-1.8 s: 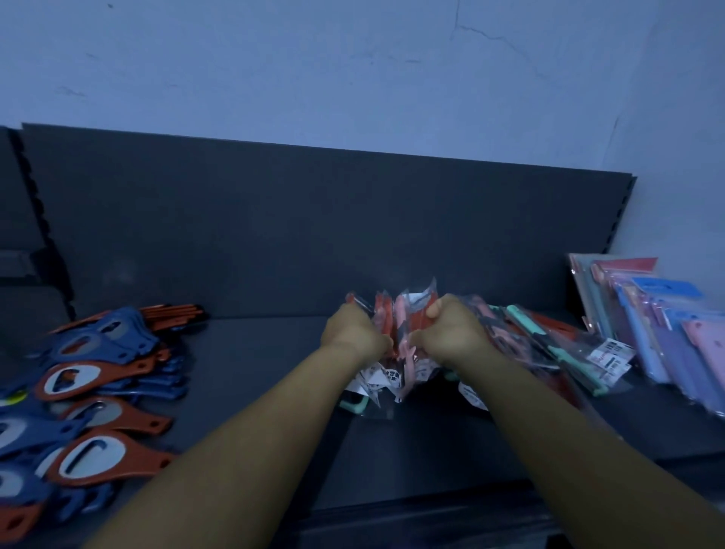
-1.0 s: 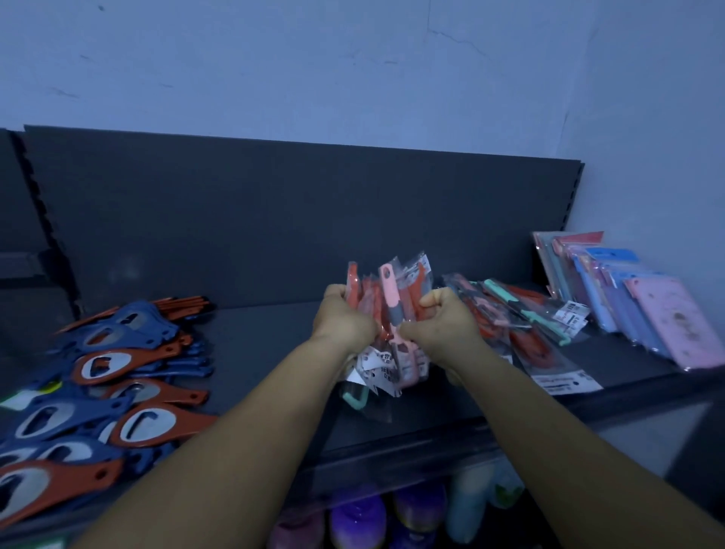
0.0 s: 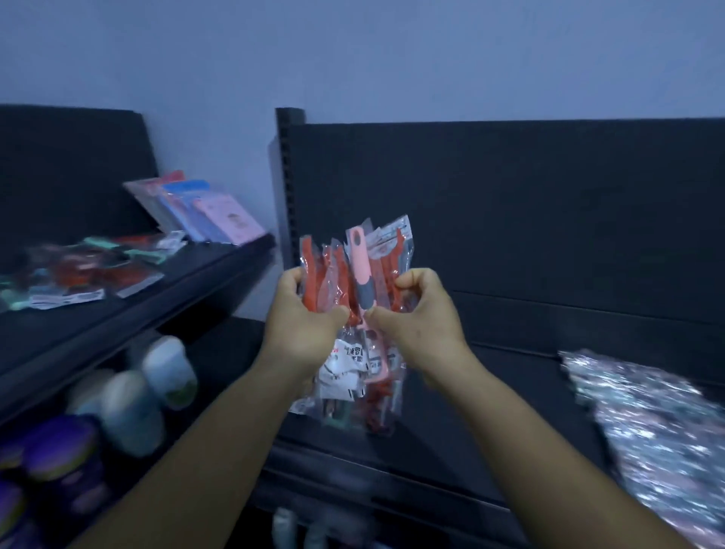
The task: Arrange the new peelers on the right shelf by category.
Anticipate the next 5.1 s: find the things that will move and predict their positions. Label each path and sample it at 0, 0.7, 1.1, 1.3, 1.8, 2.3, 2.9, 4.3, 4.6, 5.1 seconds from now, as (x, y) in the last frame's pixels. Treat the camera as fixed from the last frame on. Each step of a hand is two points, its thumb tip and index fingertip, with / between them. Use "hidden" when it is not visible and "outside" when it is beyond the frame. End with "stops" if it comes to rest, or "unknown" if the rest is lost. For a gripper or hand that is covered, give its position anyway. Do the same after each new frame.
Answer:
pink peeler in clear bag: (365, 292) (702, 397) (576, 377) (566, 376) (558, 375) stops
mint green peeler in clear bag: (241, 423) (541, 487) (479, 460) (468, 437) stops
bagged orange peelers: (326, 281) (512, 373) (476, 375) (481, 374) (465, 349) (476, 373) (479, 391) (385, 395) (351, 419) (352, 426)
small stack of bagged orange peelers: (392, 266) (557, 366) (521, 378) (524, 383) (527, 375) (534, 403) stops
left hand: (347, 308)/(324, 271) (521, 410)/(504, 374) (481, 395)/(444, 362) (495, 403)/(471, 355) (459, 360)/(449, 331) (476, 373)/(452, 341) (473, 368)/(458, 358) (339, 359)/(347, 328) (349, 432)/(363, 386) (336, 438)/(355, 407)
right hand: (367, 312)/(393, 288) (554, 409)/(562, 393) (530, 413)/(521, 388) (548, 386)/(537, 381) (543, 368)/(532, 361) (509, 396)/(489, 379) (498, 376)/(487, 366) (437, 400)/(432, 411) (391, 426)/(385, 434) (386, 435)/(392, 432)

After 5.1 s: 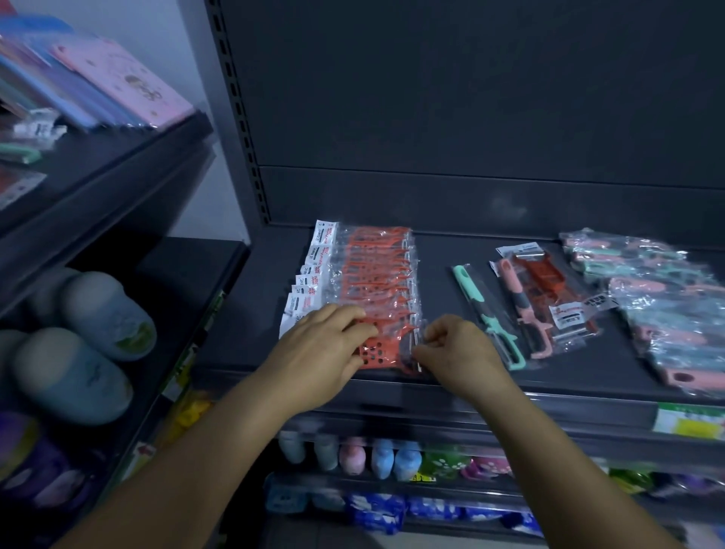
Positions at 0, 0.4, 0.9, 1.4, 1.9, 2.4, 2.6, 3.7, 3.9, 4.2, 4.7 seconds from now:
pink peeler in clear bag: (524, 308) (524, 308) (533, 279) (525, 292) (544, 322) hidden hidden hidden outside outside outside
mint green peeler in clear bag: (486, 315) (486, 315) (488, 310) (500, 335) (506, 333) (515, 324) (524, 319) outside outside outside outside
bagged orange peelers: (383, 345) (393, 342) (364, 335) stops
left hand: (364, 361)/(378, 324) (374, 344)/(387, 296) (472, 318)/(502, 287) (486, 310)/(503, 307) (497, 317)/(510, 309) (493, 305)/(513, 304) (502, 298)/(522, 299) outside outside outside outside
right hand: (418, 347)/(424, 342) (417, 344)/(423, 295) (518, 324)/(514, 303) (557, 339)/(527, 317) (566, 346)/(566, 344) (556, 356)/(577, 348) (569, 346)/(586, 333) outside outside outside outside

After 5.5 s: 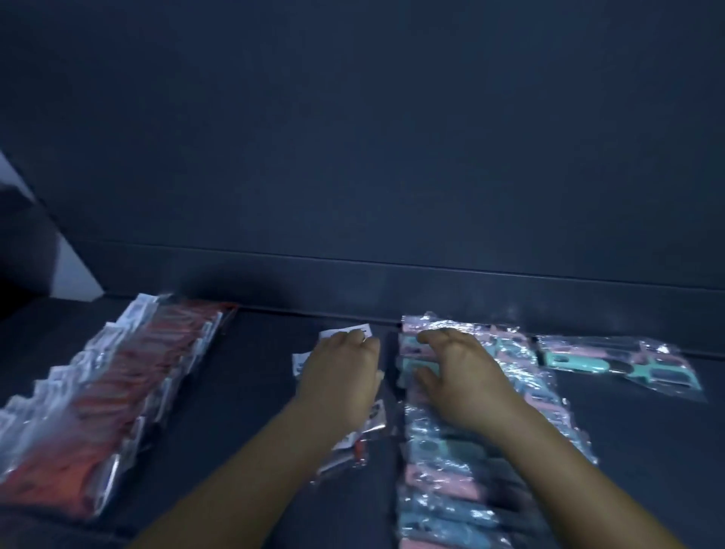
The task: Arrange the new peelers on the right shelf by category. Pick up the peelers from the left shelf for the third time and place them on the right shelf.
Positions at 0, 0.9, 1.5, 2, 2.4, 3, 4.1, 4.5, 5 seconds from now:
small stack of bagged orange peelers: (346, 424) (307, 403) (299, 383) (313, 383) (308, 377) (293, 330) (295, 333) (289, 318) hidden
left hand: (381, 359)/(378, 330) (287, 375)/(272, 374) (258, 382)/(297, 353) (298, 397)/(329, 357) (289, 384)/(311, 360) (272, 333)/(291, 315) (285, 347)/(300, 301) (168, 330)/(169, 277) outside
right hand: (414, 360)/(413, 325) (339, 396)/(349, 390) (353, 374)/(351, 323) (362, 367)/(366, 366) (358, 347)/(358, 361) (360, 302)/(354, 310) (311, 354)/(325, 313) (190, 323)/(199, 274) outside

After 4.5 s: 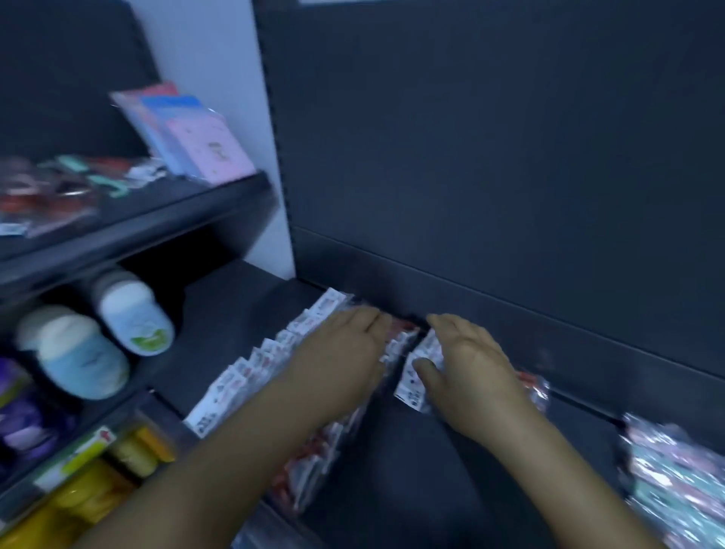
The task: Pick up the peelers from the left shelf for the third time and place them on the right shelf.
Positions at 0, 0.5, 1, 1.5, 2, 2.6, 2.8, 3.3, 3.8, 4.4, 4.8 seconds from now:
pink peeler in clear bag: hidden hidden (13, 177) (13, 177) outside outside outside outside outside (257, 322) hidden
mint green peeler in clear bag: (93, 175) (93, 175) (93, 175) (93, 175) (57, 183) (27, 176) (24, 165) outside outside (419, 310) outside
blue peeler in clear bag: hidden hidden hidden hidden hidden hidden hidden outside outside (223, 350) outside
mint green peeler in clear bag: hidden hidden hidden hidden hidden outside outside outside outside (192, 301) outside
orange peeler in labelled bag: hidden (52, 208) (52, 208) (52, 208) (6, 220) outside outside outside hidden hidden hidden
left hand: (390, 351)/(398, 296) (63, 265)/(64, 208) outside (3, 184)/outside outside outside outside outside outside (233, 444)/(211, 359) outside
right hand: (414, 353)/(425, 301) (86, 275)/(112, 233) outside (19, 177)/(64, 176) outside/(31, 178) outside outside outside outside (258, 434)/(270, 378) outside

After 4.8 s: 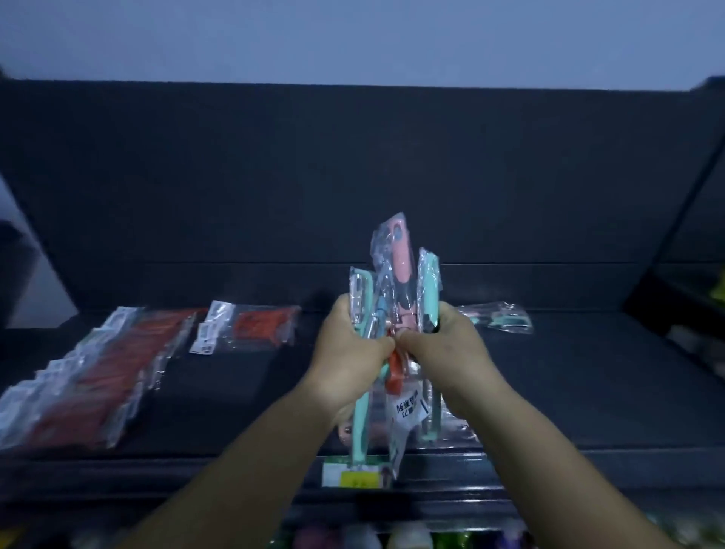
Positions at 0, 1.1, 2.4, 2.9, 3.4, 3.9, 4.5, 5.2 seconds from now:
pink peeler in clear bag: (403, 283) (628, 307) (566, 310) (531, 308) (559, 303) stops
mint green peeler in clear bag: (429, 300) (658, 321) (596, 311) (580, 299) (558, 303) (533, 323) (533, 322) (541, 317)
mint green peeler in clear bag: (360, 408) (593, 396) (582, 372) (582, 372) (582, 372) (582, 372) (582, 372) (587, 345)
blue peeler in clear bag: (382, 303) hidden hidden hidden hidden (623, 306) stops
mint green peeler in clear bag: (361, 300) hidden hidden hidden (635, 306) stops
orange peeler in labelled bag: hidden (626, 384) (678, 369) stops
left hand: (393, 343)/(388, 301) (620, 349)/(607, 336) (521, 331)/(525, 322) (490, 323)/(493, 313) (508, 326)/(507, 287) (492, 333)/(492, 319) (498, 333)/(494, 319) (592, 360)/(576, 337)
right hand: (398, 338)/(395, 319) (635, 345)/(637, 346) (573, 318)/(569, 315) (560, 302)/(549, 304) (531, 315)/(534, 304) (553, 340)/(551, 332) (556, 336)/(546, 333) (621, 357)/(617, 343)

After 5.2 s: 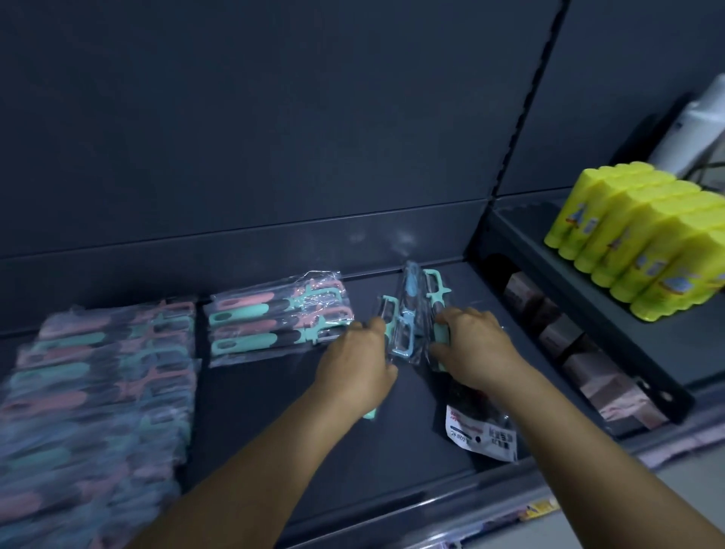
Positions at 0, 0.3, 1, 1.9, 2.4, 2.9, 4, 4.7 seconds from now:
mint green peeler in clear bag: (385, 340) (378, 330) (352, 328) (298, 347) (297, 346) (297, 346) (297, 346) hidden
blue peeler in clear bag: (408, 311) (408, 311) (408, 311) (390, 316) (384, 311) (299, 349) (294, 372) hidden
mint green peeler in clear bag: (437, 306) (437, 306) (437, 306) (437, 306) (437, 306) (437, 306) (412, 300) (303, 330)
left hand: (393, 358)/(382, 324) (373, 353)/(363, 328) (335, 338)/(330, 325) (287, 349)/(296, 326) (293, 349)/(298, 319) (264, 379)/(280, 353) (287, 368)/(288, 339) (285, 368)/(291, 351)
right hand: (433, 343)/(437, 319) (438, 334)/(450, 311) (396, 314)/(387, 287) (396, 346)/(415, 316) (416, 330)/(413, 314) (349, 347)/(332, 344) (434, 327)/(435, 307) (318, 346)/(324, 332)

